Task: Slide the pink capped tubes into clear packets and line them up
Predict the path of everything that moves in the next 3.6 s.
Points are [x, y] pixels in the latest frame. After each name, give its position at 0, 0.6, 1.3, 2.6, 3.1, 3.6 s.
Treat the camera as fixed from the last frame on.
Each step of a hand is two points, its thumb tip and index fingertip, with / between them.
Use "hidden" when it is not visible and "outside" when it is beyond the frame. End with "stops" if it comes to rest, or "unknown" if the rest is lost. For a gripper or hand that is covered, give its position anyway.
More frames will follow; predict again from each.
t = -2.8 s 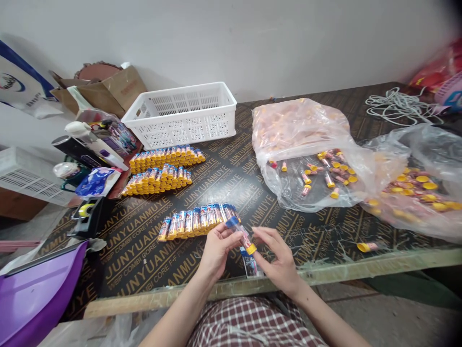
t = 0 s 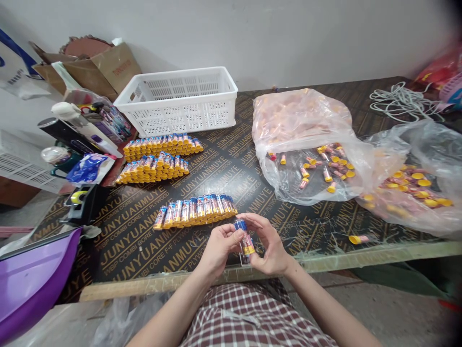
stack of packaged tubes: [195, 211] [195, 211] [195, 211] [158, 197] [147, 197] [155, 195]
clear packet with blue top: [243, 235] [199, 198] hidden hidden hidden hidden
left hand: [248, 233]/[246, 235] [209, 199]/[199, 188] [153, 217]/[156, 211] [127, 205]/[124, 194] [101, 198]/[107, 195] [183, 219]/[179, 205]
right hand: [253, 255]/[247, 217] [246, 224]/[251, 195] [233, 223]/[235, 195] [178, 203]/[180, 180] [168, 208]/[168, 182] [251, 190]/[251, 172]

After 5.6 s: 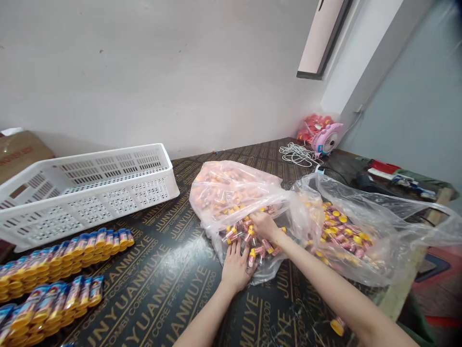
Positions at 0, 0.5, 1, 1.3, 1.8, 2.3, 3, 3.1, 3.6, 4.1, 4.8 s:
bunch of pink tubes with yellow caps: [249, 234] [251, 243] [253, 254] [260, 266] [262, 262] stops
left hand: [257, 265]/[250, 245] [244, 256]/[228, 238] [242, 260]/[221, 237] [251, 281]/[240, 251] [239, 289]/[227, 264] outside outside outside outside outside outside

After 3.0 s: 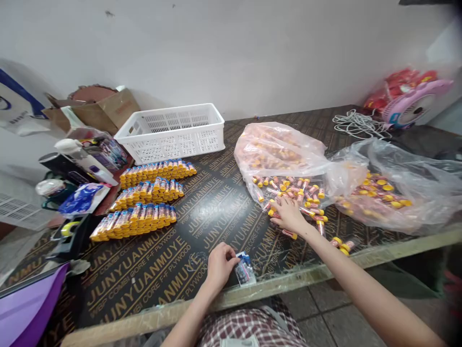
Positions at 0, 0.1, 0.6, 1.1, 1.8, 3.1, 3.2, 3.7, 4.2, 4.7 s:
pink tube with yellow cap: hidden hidden hidden [246, 233] [229, 242] [236, 251] [236, 251] [224, 245] [212, 242] [212, 242]
clear packet with blue top: [243, 262] [243, 262] [228, 243] [222, 236] [216, 230] [229, 243] [228, 243] [220, 239] [211, 234] [211, 234]
pink tube with yellow cap: hidden hidden hidden [249, 246] [249, 246] [249, 246] [249, 246] [249, 246] [239, 237] [261, 235]
left hand: [237, 259]/[235, 260] [240, 258]/[236, 260] [233, 242]/[228, 242] [219, 229]/[220, 233] [224, 232]/[216, 227] [234, 240]/[237, 247] [234, 240]/[237, 247] [226, 233]/[223, 236] [239, 258]/[236, 257] [235, 261]/[238, 265]
right hand: [273, 216]/[270, 205] [271, 216]/[268, 204] [256, 210]/[253, 208] [239, 244]/[243, 226] [242, 252]/[237, 236] [243, 263]/[233, 227] [243, 263]/[233, 227] [238, 249]/[237, 217] [236, 238]/[232, 222] [254, 236]/[251, 233]

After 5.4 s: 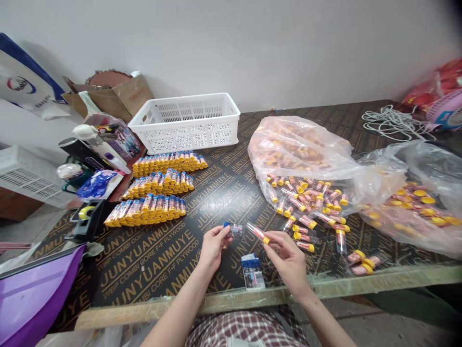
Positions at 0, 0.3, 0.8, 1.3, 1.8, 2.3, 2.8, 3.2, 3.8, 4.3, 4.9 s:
pink tube with yellow cap: [258, 234] [255, 236] [245, 245] [250, 259] [250, 258] [215, 239] [214, 241] stops
clear packet with blue top: [233, 228] [231, 229] [237, 236] [248, 251] [248, 250] [215, 233] [217, 234] [212, 238] stops
pink tube with yellow cap: hidden hidden hidden hidden hidden hidden hidden [288, 224] [273, 242] [267, 237] [255, 238]
clear packet with blue top: hidden hidden hidden hidden hidden hidden hidden [249, 264] [250, 265] [239, 238] [233, 230]
left hand: [232, 228]/[230, 229] [227, 225]/[227, 230] [239, 231]/[237, 225] [252, 247]/[253, 248] [254, 249]/[255, 247] [223, 231]/[215, 224] [225, 231]/[214, 228] [246, 257]/[244, 257] [243, 262]/[243, 264] [243, 238]/[233, 227] [226, 221]/[226, 227]
right hand: [266, 245]/[264, 237] [264, 249]/[260, 240] [257, 252]/[248, 239] [258, 268]/[248, 232] [256, 268]/[250, 232] unknown

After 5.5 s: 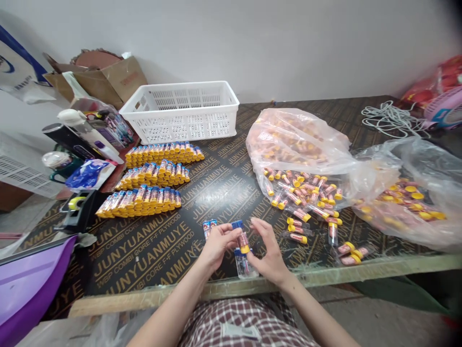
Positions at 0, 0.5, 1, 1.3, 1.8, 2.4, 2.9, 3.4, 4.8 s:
pink tube with yellow cap: [243, 242] [246, 249] [246, 249] [244, 248] [201, 234] stops
clear packet with blue top: [240, 234] [241, 241] [238, 240] [236, 240] [197, 230] stops
pink tube with yellow cap: [299, 238] [299, 238] [299, 238] [299, 238] [299, 238] [300, 238] [277, 234] [269, 237] [253, 230]
clear packet with blue top: hidden hidden hidden hidden hidden [245, 257] [244, 258] [238, 233] [230, 223]
left hand: [244, 229]/[241, 231] [249, 239]/[247, 238] [248, 239]/[244, 240] [246, 240]/[243, 241] [205, 227]/[195, 223] [244, 256]/[243, 256] [242, 254]/[240, 255] [240, 231]/[232, 229] [225, 218]/[225, 224]
right hand: [252, 249]/[252, 222] [251, 259]/[248, 224] [250, 260]/[248, 223] [247, 258]/[246, 223] [259, 240]/[265, 212] [292, 237]/[296, 235] [273, 233]/[273, 221] [264, 239]/[267, 232] [261, 243]/[257, 232]

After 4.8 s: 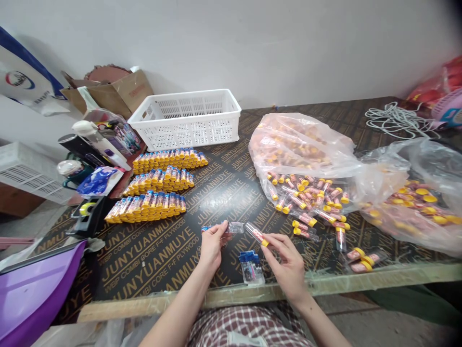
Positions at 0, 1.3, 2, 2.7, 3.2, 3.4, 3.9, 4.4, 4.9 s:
pink tube with yellow cap: [257, 235] [251, 259] [233, 249] [199, 241] stops
clear packet with blue top: [235, 227] [249, 251] [231, 242] [199, 237] stops
pink tube with yellow cap: [302, 232] [302, 232] [302, 232] [302, 233] [294, 232] [282, 237] [263, 237] [250, 244] [253, 259]
clear packet with blue top: hidden hidden hidden [248, 263] [248, 263] [248, 249] [235, 229] [236, 233] [249, 248]
left hand: [229, 223]/[229, 228] [253, 248]/[251, 248] [234, 239]/[229, 241] [246, 257]/[240, 254] [245, 258]/[243, 258] [245, 244]/[239, 247] [233, 225]/[232, 228] [235, 226]/[235, 230] [255, 246]/[255, 249]
right hand: [266, 248]/[262, 237] [256, 269]/[252, 230] [252, 265]/[261, 222] [298, 232]/[301, 229] [288, 235]/[288, 225] [281, 239]/[280, 232] [271, 250]/[268, 242] [264, 253]/[256, 248] [260, 264]/[255, 231]

